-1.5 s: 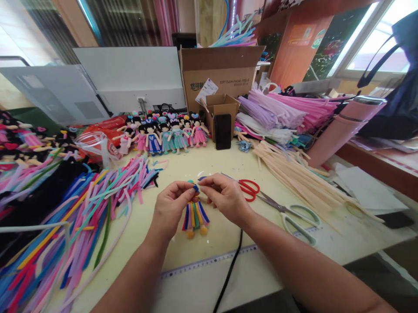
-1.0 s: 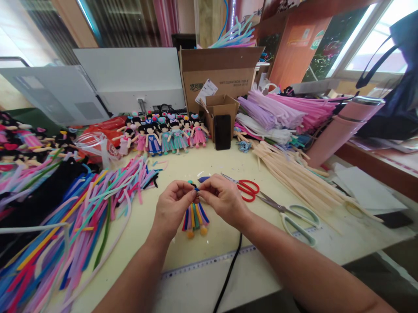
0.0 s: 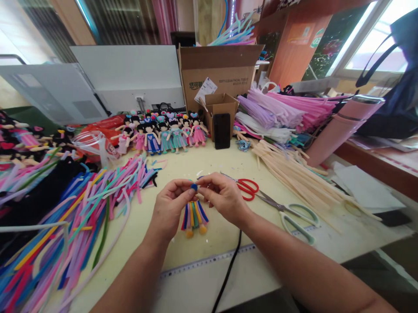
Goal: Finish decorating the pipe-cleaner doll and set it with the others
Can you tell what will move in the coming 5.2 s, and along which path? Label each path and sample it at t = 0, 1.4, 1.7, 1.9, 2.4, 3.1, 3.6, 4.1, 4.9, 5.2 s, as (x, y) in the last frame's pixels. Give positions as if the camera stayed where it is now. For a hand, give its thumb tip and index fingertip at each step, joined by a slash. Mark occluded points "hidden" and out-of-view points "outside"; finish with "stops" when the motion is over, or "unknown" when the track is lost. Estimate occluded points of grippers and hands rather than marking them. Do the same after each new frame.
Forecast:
small blue pipe-cleaner coil: (195, 187) (196, 190) (196, 190) (196, 190) (195, 192) (196, 190) (198, 191) (194, 190) (187, 191) (201, 202)
left hand: (199, 191)/(192, 186) (199, 192)/(195, 197) (199, 193)/(195, 196) (199, 192)/(196, 196) (198, 192)/(194, 197) (200, 191)/(197, 194) (201, 193)/(197, 197) (196, 191)/(191, 196) (188, 192)/(185, 181) (202, 202)/(198, 185)
right hand: (199, 190)/(196, 187) (198, 191)/(194, 195) (198, 193)/(194, 197) (198, 193)/(193, 195) (197, 195)/(193, 193) (202, 189)/(199, 187) (199, 195)/(197, 194) (231, 169)/(240, 184) (290, 216)/(280, 204) (223, 204)/(217, 204)

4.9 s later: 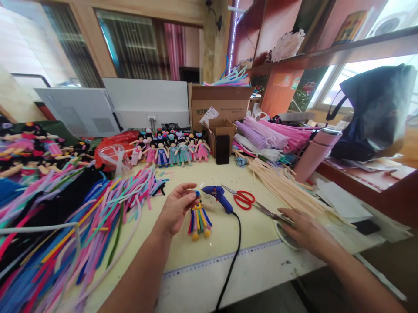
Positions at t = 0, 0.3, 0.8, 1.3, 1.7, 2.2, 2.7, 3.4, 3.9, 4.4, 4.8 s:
pipe-cleaner doll with rainbow skirt: (199, 216) (199, 216) (199, 216) (199, 216) (199, 216) (199, 216) (199, 216) (199, 216) (199, 214) (195, 204) (186, 197)
small blue pipe-cleaner coil: (197, 195) (210, 203) (209, 203) (209, 204) (208, 200) (207, 199) (207, 201) (213, 219) (201, 210) stops
blue hot glue gun: (217, 194) (217, 194) (217, 194) (217, 194) (217, 194) (217, 194) (217, 194) (217, 194) (217, 194) (220, 192) (215, 183)
left hand: (200, 194)/(195, 187) (211, 202)/(207, 190) (211, 201)/(205, 192) (209, 201)/(204, 192) (208, 200)/(204, 189) (207, 201)/(202, 187) (209, 204)/(199, 184) (196, 201)/(188, 213) (190, 207)/(188, 212) (193, 196)/(188, 199) (184, 189)/(185, 190)
right hand: (282, 222)/(274, 212) (227, 205)/(221, 206) (212, 204)/(212, 208) (211, 203)/(211, 203) (208, 199)/(216, 198) (210, 198)/(214, 195) (209, 202)/(212, 197) (217, 219)/(214, 220) (221, 218)/(216, 218) (225, 202)/(229, 203) (212, 193)/(211, 193)

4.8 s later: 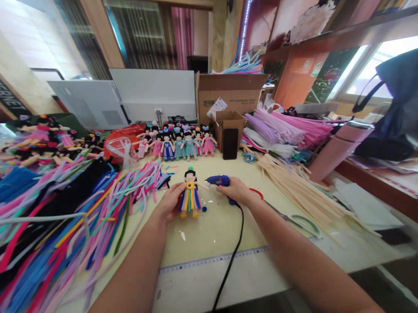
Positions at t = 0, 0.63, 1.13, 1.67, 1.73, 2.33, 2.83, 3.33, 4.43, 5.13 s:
pipe-cleaner doll with rainbow skirt: (190, 193) (198, 186) (191, 180) (191, 180) (191, 180) (188, 180) stops
blue hot glue gun: (221, 181) (221, 178) (210, 176) (212, 178) (212, 178) (213, 181) (213, 183) (214, 182) (216, 184) (217, 185)

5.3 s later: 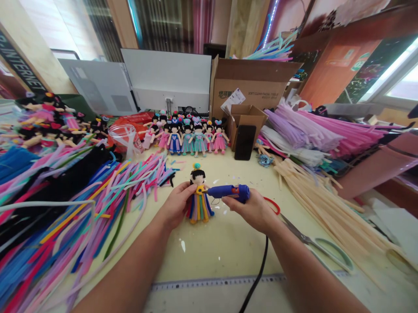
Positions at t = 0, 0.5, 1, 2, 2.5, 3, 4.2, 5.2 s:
pipe-cleaner doll with rainbow skirt: (199, 195) (195, 193) (193, 192) (195, 193) (196, 194) (196, 195) (198, 195) (209, 199)
small blue pipe-cleaner coil: (213, 214) (213, 214) (213, 214) (219, 197) (222, 198) (220, 202) (220, 192) (213, 198)
blue hot glue gun: (231, 192) (241, 183) stops
left hand: (200, 185)/(200, 185) (193, 184)/(197, 183) (193, 182)/(195, 182) (194, 184)/(199, 183) (197, 184)/(201, 185) (197, 185)/(199, 185) (198, 186)/(202, 186) (212, 192)/(208, 191)
right hand: (224, 199)/(227, 205) (236, 187)/(236, 186) (217, 212)/(208, 213) (219, 197)/(217, 197) (220, 198)/(213, 196) (217, 200)/(214, 196) (217, 196)/(215, 193) (214, 199)/(214, 199)

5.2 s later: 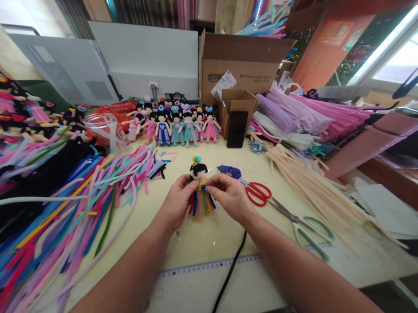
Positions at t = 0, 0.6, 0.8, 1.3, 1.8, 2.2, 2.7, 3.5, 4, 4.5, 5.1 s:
pipe-cleaner doll with rainbow skirt: (201, 189) (202, 189) (202, 189) (204, 190) (201, 189) (191, 186) (187, 177) (198, 170) (121, 151) (113, 152) (138, 153)
small blue pipe-cleaner coil: (204, 187) (204, 187) (203, 187) (205, 185) (201, 185) (194, 180) (186, 174) (195, 170) hidden hidden (130, 152)
left hand: (203, 181)/(199, 180) (205, 182)/(201, 181) (205, 182)/(200, 182) (208, 183)/(202, 183) (201, 179)/(198, 179) (191, 176)/(190, 175) (186, 175)/(188, 168) (201, 184)/(202, 173) (122, 157)/(134, 157) (98, 157)/(129, 158) (148, 162)/(150, 156)
right hand: (205, 188)/(206, 188) (206, 186)/(210, 186) (206, 186)/(211, 186) (205, 187)/(210, 184) (211, 179)/(208, 180) (194, 200)/(188, 181) (199, 194)/(194, 174) (193, 195)/(192, 187) (192, 206)/(187, 193) (194, 206)/(186, 202) (197, 199)/(190, 195)

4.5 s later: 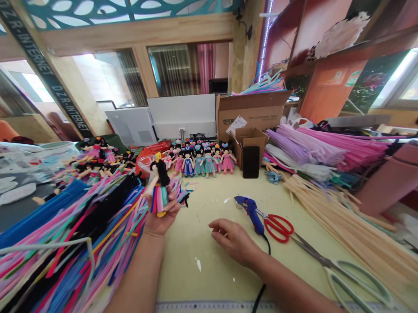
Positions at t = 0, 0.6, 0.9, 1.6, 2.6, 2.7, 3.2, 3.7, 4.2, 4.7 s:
pipe-cleaner doll with rainbow skirt: (160, 185) (174, 185) (204, 194) (215, 200) (163, 186) (185, 189) (221, 210) (217, 218) (206, 214) (209, 214)
small blue pipe-cleaner coil: hidden (169, 185) (203, 191) hidden hidden hidden (220, 208) hidden hidden hidden
left hand: (152, 189)/(168, 189) (180, 192)/(182, 187) (208, 203)/(207, 197) (218, 210)/(216, 197) (165, 188)/(173, 190) (181, 192)/(187, 193) (222, 214)/(218, 205) (223, 215)/(218, 209) (214, 208)/(208, 204) (212, 203)/(211, 206)
right hand: (215, 234)/(208, 230) (217, 226)/(211, 223) (223, 221)/(215, 201) (225, 224)/(215, 200) (217, 232)/(211, 228) (219, 226)/(217, 229) (226, 206)/(220, 205) (223, 212)/(217, 210) (221, 217)/(219, 203) (216, 232)/(214, 207)

